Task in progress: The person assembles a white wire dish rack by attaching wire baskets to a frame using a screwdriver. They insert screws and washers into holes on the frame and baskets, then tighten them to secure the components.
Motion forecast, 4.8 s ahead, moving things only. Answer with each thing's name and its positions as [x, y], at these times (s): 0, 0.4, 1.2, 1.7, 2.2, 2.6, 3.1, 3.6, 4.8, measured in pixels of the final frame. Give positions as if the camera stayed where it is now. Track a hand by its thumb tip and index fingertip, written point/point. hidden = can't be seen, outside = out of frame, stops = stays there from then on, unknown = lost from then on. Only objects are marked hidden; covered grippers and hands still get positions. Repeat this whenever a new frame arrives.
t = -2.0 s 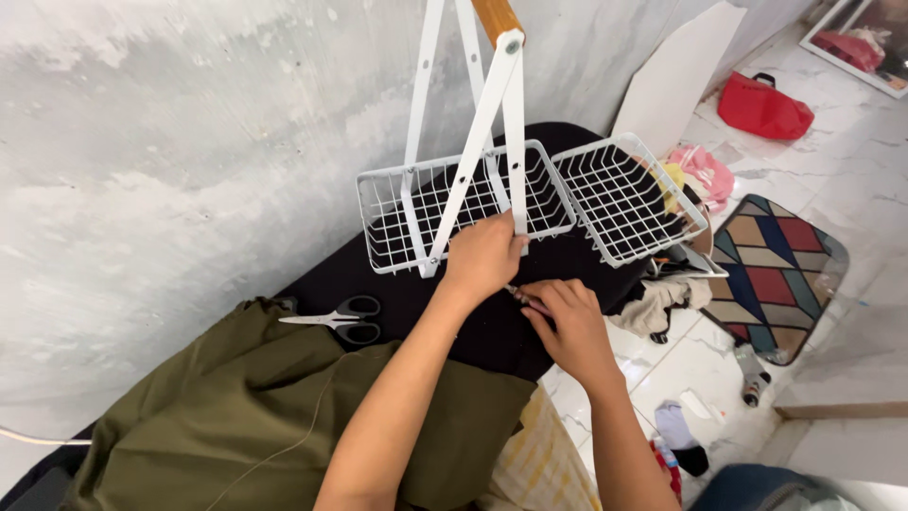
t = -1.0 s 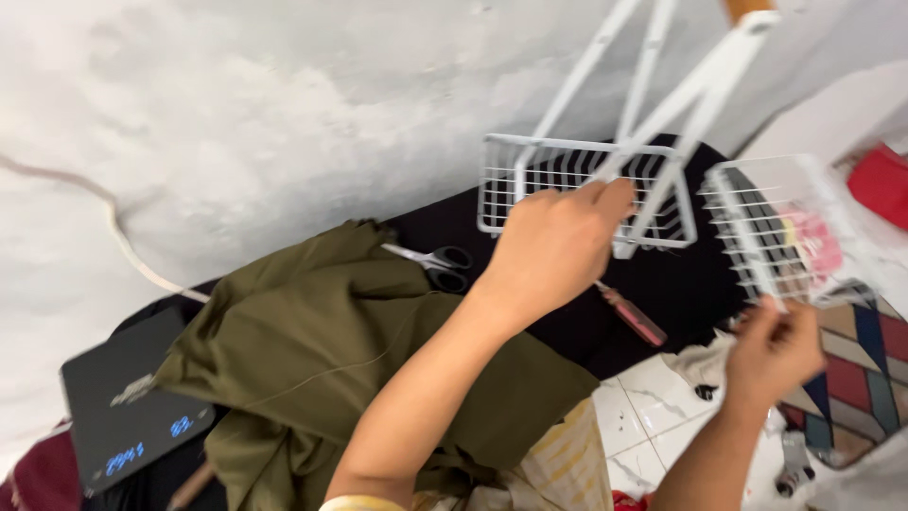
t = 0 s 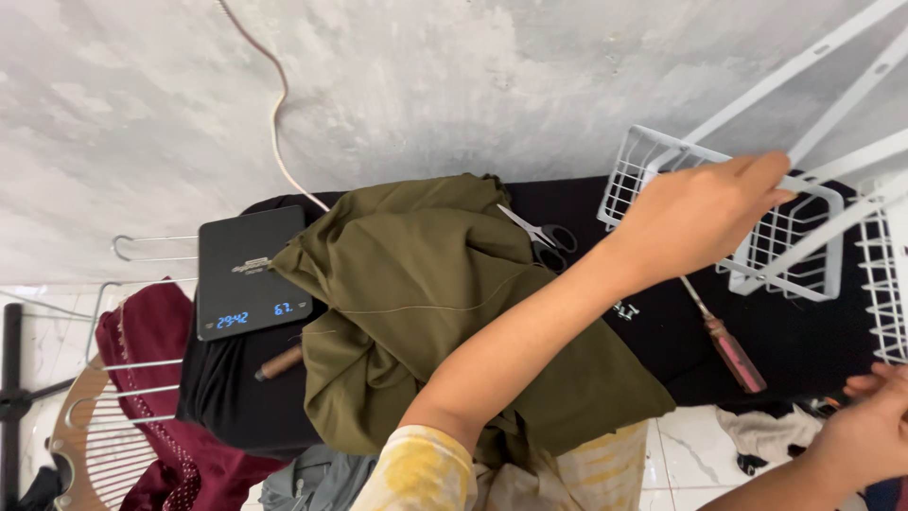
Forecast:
white rack frame with wooden handle and base basket: [773, 177] [869, 167] [823, 201] [853, 190] [849, 194] [857, 197] [846, 203] [840, 202] [835, 202]
white wire basket: [888, 270] outside outside [815, 144] [845, 155] [839, 155] [829, 156] [827, 151] [841, 164]
left hand: [762, 195]/[767, 170] [797, 144]/[796, 101] [784, 205]/[748, 127] [773, 230]/[738, 49] [807, 225]/[802, 195] [808, 225]/[797, 204] [805, 225]/[793, 212] [805, 228]/[793, 215] [797, 225]/[788, 215]
right hand: [899, 381]/[870, 371] outside outside outside outside outside outside outside/[905, 264] [648, 343]/[644, 325]

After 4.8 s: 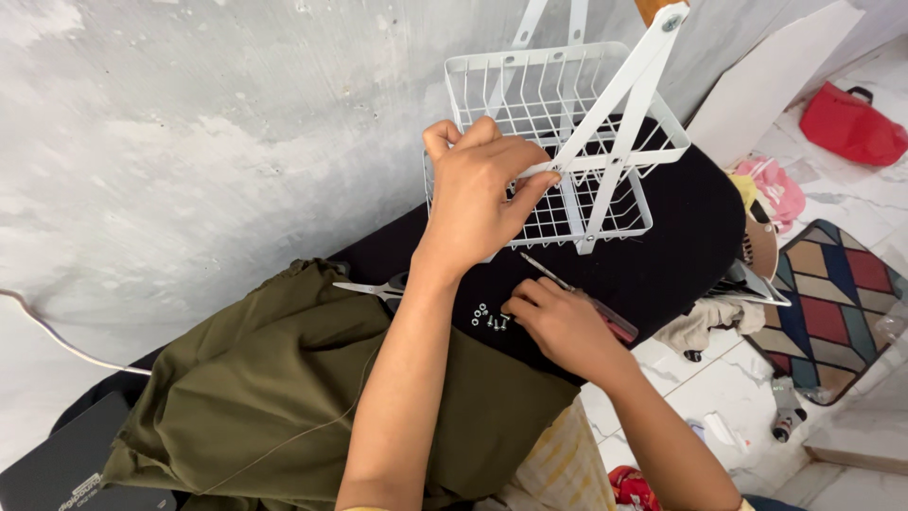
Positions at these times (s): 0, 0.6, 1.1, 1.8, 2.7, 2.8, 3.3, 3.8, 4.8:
white rack frame with wooden handle and base basket: [573, 145] [569, 148] [563, 151] [561, 154] [563, 156] [564, 155] [564, 153] [576, 145] [581, 127]
white wire basket: [558, 114] [550, 117] [545, 115] [541, 116] [541, 123] [541, 121] [545, 119] [549, 106] [551, 105]
small silver screw: [506, 317] [518, 297] [538, 174] [534, 177] [545, 175] [548, 174] [546, 167] [557, 154] hidden
small silver nut: [485, 312] [485, 312] [485, 312] [485, 312] [485, 312] [485, 312] [480, 313] [679, 145] [553, 190]
right hand: [521, 323]/[509, 310] [523, 298]/[520, 286] [558, 178]/[561, 167] [552, 172]/[567, 163] [563, 168]/[566, 169] [571, 176]/[575, 165] [480, 310]/[485, 304] [685, 145]/[703, 135] [562, 179]/[560, 178]

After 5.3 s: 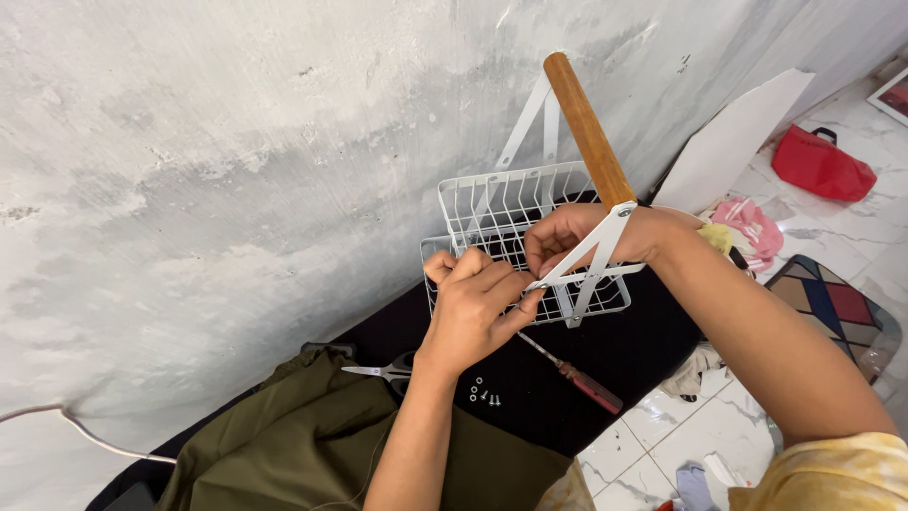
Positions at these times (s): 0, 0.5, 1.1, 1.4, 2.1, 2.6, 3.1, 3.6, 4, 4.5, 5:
red-handled screwdriver: [569, 372] [569, 372] [569, 372] [569, 372] [569, 372] [569, 372] [569, 372] [569, 372] [569, 372] [569, 365] [654, 382]
left hand: [540, 296]/[529, 286] [541, 293]/[527, 283] [536, 291]/[524, 282] [537, 292]/[525, 281] [542, 291]/[529, 283] [542, 290]/[529, 283] [543, 290]/[530, 283] [541, 289]/[529, 283] [548, 284]/[536, 273] [564, 284]/[553, 279] [565, 287]/[555, 280]
right hand: [540, 283]/[546, 280] [537, 271]/[540, 260] [537, 270]/[542, 258] [537, 271]/[541, 257] [546, 275]/[550, 270] [541, 276]/[544, 266] [535, 267]/[559, 270] [535, 240]/[562, 263] [687, 238]/[685, 243] [569, 381]/[572, 357] [663, 414]/[671, 379]

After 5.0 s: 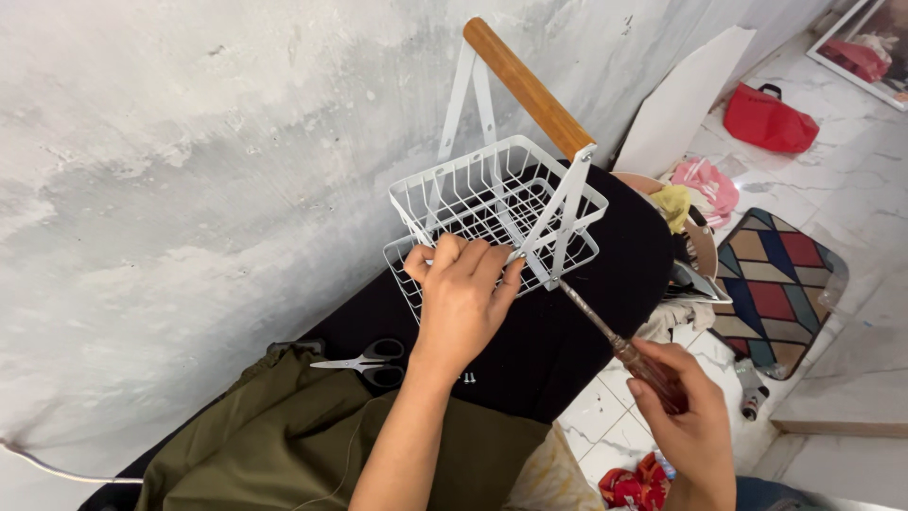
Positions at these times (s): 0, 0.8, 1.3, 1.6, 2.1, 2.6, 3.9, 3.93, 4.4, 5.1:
red-handled screwdriver: [621, 348] [600, 332] [602, 341] [602, 340] [608, 341] [611, 345] [605, 339] stops
left hand: [519, 262]/[508, 256] [520, 265]/[511, 253] [515, 266]/[510, 251] [509, 270]/[505, 256] [518, 264]/[520, 244] stops
right hand: [634, 379]/[638, 343] [607, 363]/[613, 320] [609, 378]/[630, 354] [608, 372]/[626, 342] [606, 372]/[625, 346] [606, 380]/[625, 349] [629, 372]/[652, 348] [624, 376]/[651, 353] [636, 368]/[656, 344] [622, 383]/[649, 375]

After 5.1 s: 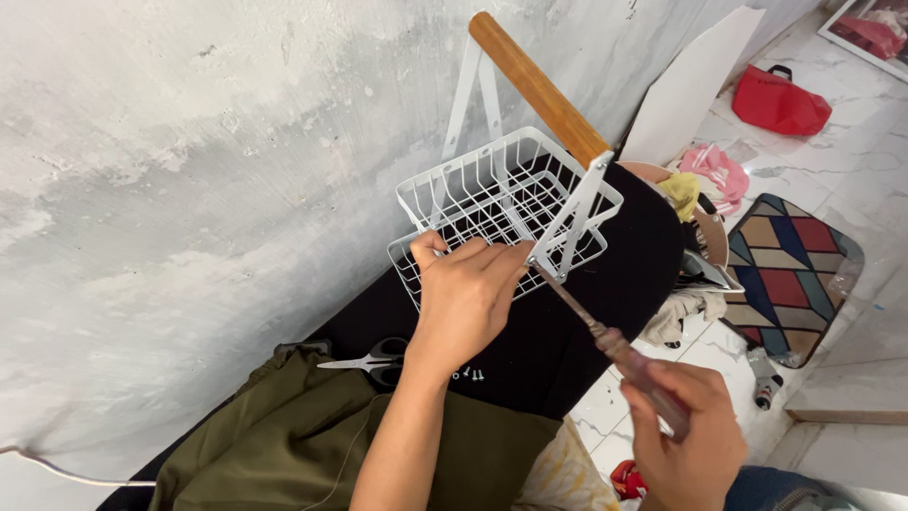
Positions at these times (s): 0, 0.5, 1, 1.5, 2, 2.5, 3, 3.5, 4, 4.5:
red-handled screwdriver: [610, 342] [606, 342] [616, 336] [619, 334] [616, 332] [623, 329] [617, 334] [620, 331] [613, 334] [608, 343]
right hand: [631, 383]/[659, 374] [634, 383]/[656, 361] [645, 370]/[670, 356] [652, 362]/[669, 341] [654, 365]/[667, 341] [678, 359]/[676, 339] [662, 369]/[669, 342] [659, 361]/[668, 340] [631, 377]/[663, 368] [626, 383]/[655, 361]

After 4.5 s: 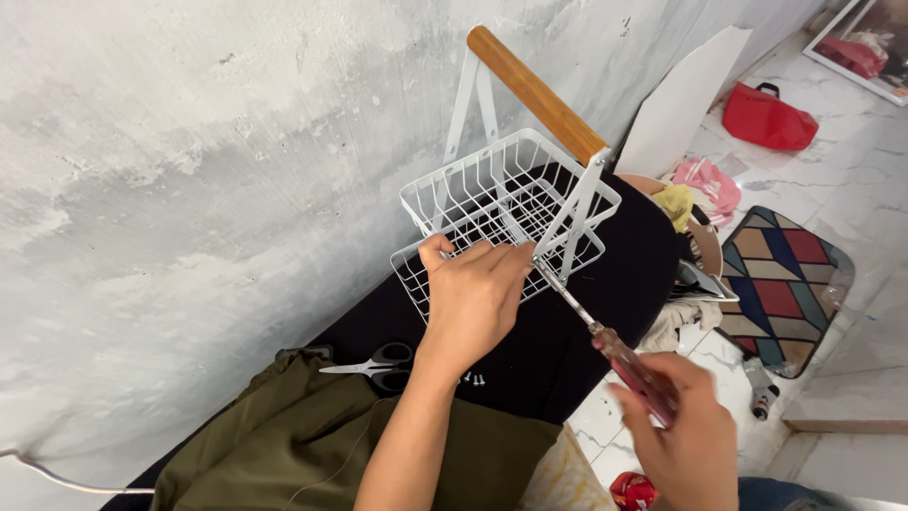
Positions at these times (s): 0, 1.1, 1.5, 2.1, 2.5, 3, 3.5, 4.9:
red-handled screwdriver: [607, 342] [598, 344] [603, 376] [554, 338] stops
small silver screw: [536, 257] [532, 259] [523, 259] [508, 246] [498, 238] [497, 239] [501, 248] [501, 239]
left hand: [523, 265]/[531, 250] [516, 269]/[527, 249] [516, 268]/[519, 245] [518, 262]/[522, 247] [492, 243]/[494, 231] [452, 215]/[389, 174] [448, 231]/[422, 177] [438, 217]/[431, 182]
right hand: [625, 381]/[653, 359] [650, 371]/[626, 353] [620, 406]/[614, 367] [595, 365]/[599, 336] [639, 358]/[656, 317] [664, 230]/[692, 185] [599, 221]/[592, 176] [548, 240]/[624, 192]

